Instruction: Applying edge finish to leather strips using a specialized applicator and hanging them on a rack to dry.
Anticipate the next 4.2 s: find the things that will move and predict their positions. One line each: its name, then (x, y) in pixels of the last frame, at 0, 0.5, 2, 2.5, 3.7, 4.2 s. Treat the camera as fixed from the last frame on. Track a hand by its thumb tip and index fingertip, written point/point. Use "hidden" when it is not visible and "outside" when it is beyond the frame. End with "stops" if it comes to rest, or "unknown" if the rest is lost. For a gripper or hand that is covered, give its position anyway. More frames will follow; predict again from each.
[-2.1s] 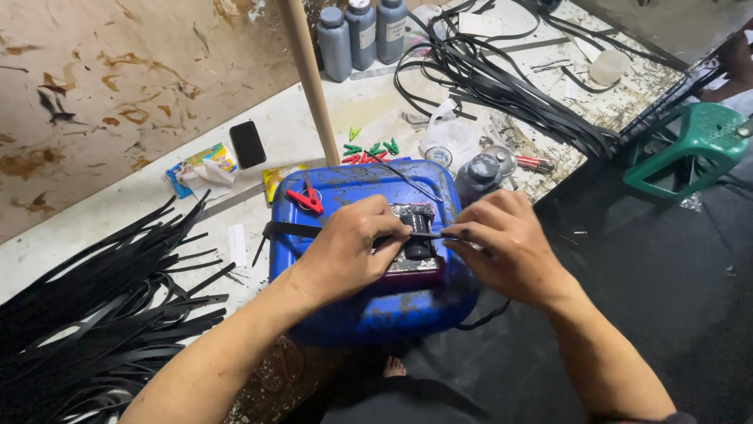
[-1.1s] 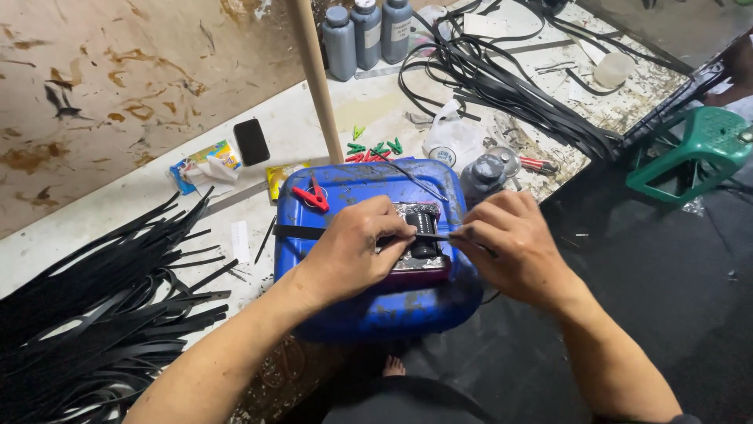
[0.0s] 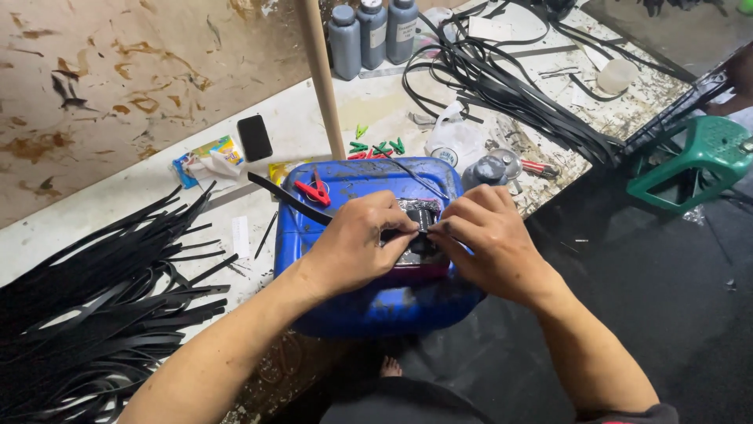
black leather strip: (424, 231) (437, 233) (427, 232) (443, 234) (474, 227) (463, 228)
left hand: (407, 233)/(411, 235) (410, 235)/(413, 235) (412, 233)/(415, 236) (414, 234)/(416, 235) (444, 212)/(441, 224) (435, 229)/(431, 233)
right hand: (430, 233)/(442, 236) (455, 234)/(465, 240) (432, 233)/(440, 236) (460, 236)/(468, 236) (479, 233)/(483, 230) (473, 232)/(487, 228)

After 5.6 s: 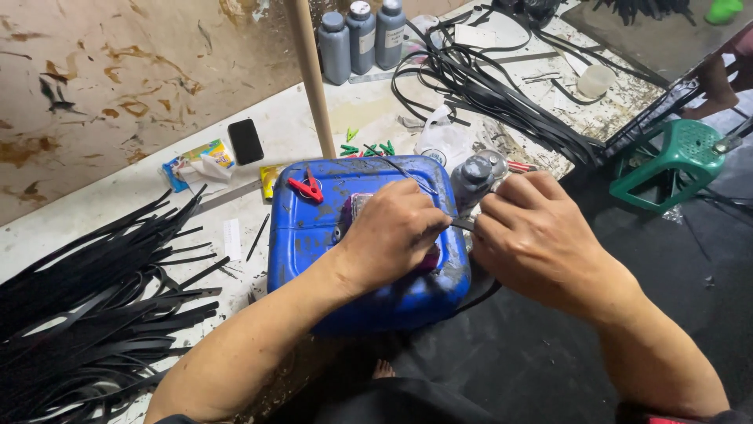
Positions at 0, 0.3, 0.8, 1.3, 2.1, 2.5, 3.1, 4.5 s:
black leather strip: (464, 224) (480, 231) (471, 270) (473, 330) outside outside outside outside
left hand: (445, 224)/(441, 229) (439, 238)/(451, 223) (401, 300)/(415, 276) (411, 312)/(405, 295) outside outside outside outside
right hand: (470, 220)/(499, 241) (492, 235)/(526, 253) (477, 277)/(507, 292) (476, 332)/(495, 352) outside outside outside outside

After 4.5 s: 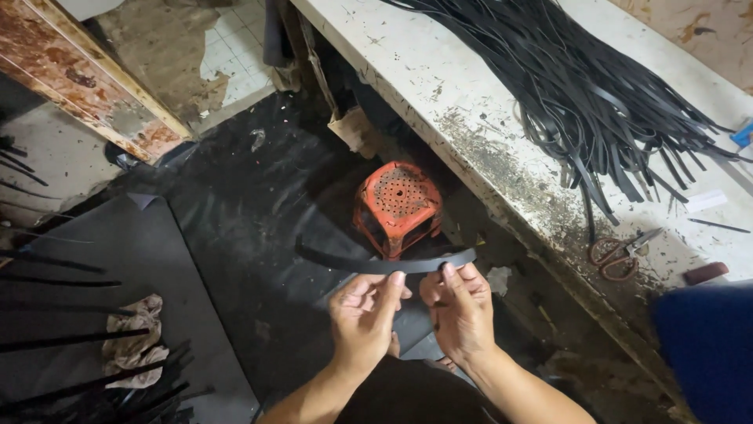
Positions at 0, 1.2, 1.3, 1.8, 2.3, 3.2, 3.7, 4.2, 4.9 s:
black leather strip: (406, 266) (408, 264) (405, 265) (402, 269) (404, 264) (393, 281) (390, 281) (388, 282) (387, 274)
left hand: (399, 278)/(401, 289) (382, 279)/(383, 303) (372, 278)/(375, 303) (379, 282)/(383, 306) (383, 280)/(390, 302) (401, 293)/(395, 301) (397, 291)/(377, 315) (396, 291)/(388, 315) (389, 286)/(371, 313)
right hand: (446, 267)/(447, 287) (451, 257)/(449, 271) (456, 257)/(457, 270) (434, 262)/(435, 274) (440, 255)/(442, 267) (410, 269)/(407, 271) (423, 240)/(428, 241) (449, 205)/(471, 230) (453, 290)/(460, 301)

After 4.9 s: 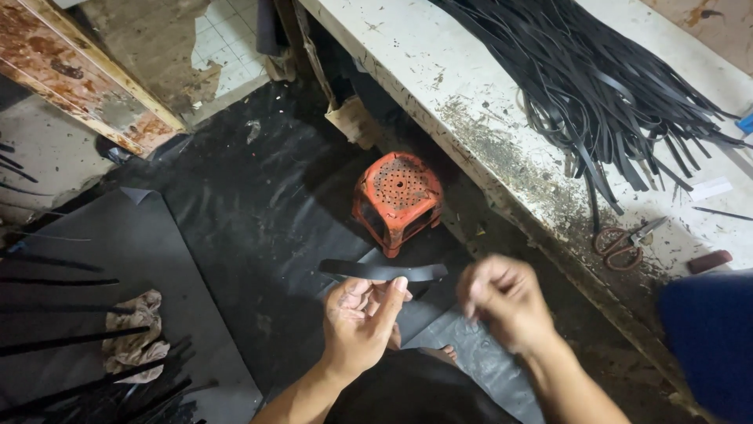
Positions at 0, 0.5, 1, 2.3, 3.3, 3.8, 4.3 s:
black leather strip: (400, 272) (402, 273) (404, 266) (418, 258) (375, 205) (338, 115) (366, 24)
left hand: (403, 285)/(385, 313) (380, 283)/(368, 312) (380, 283)/(373, 306) (390, 273)/(393, 297) (311, 239)/(310, 246) (279, 151)/(284, 162) (291, 62)/(295, 84)
right hand: (471, 289)/(477, 300) (441, 264)/(441, 279) (450, 254)/(450, 269) (447, 255)/(447, 263) (479, 180)/(485, 188) (423, 77)/(433, 80) outside

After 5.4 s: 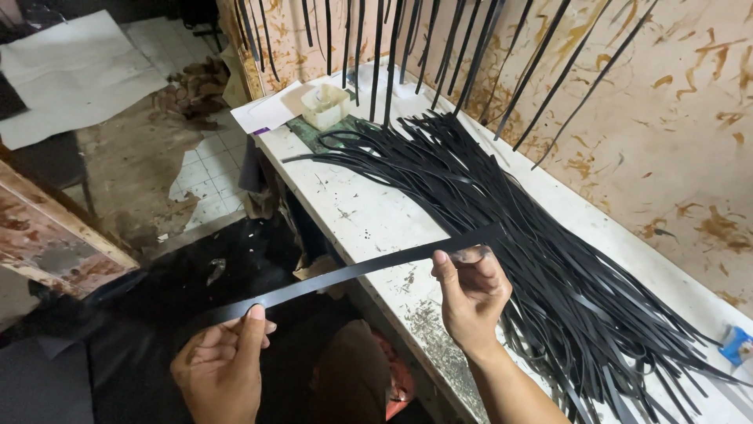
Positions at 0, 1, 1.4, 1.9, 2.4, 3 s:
black leather strip: (341, 274) outside outside hidden hidden hidden
left hand: (258, 307)/(261, 318) (269, 83)/(269, 66) outside outside unknown
right hand: (439, 258)/(451, 265) outside unknown

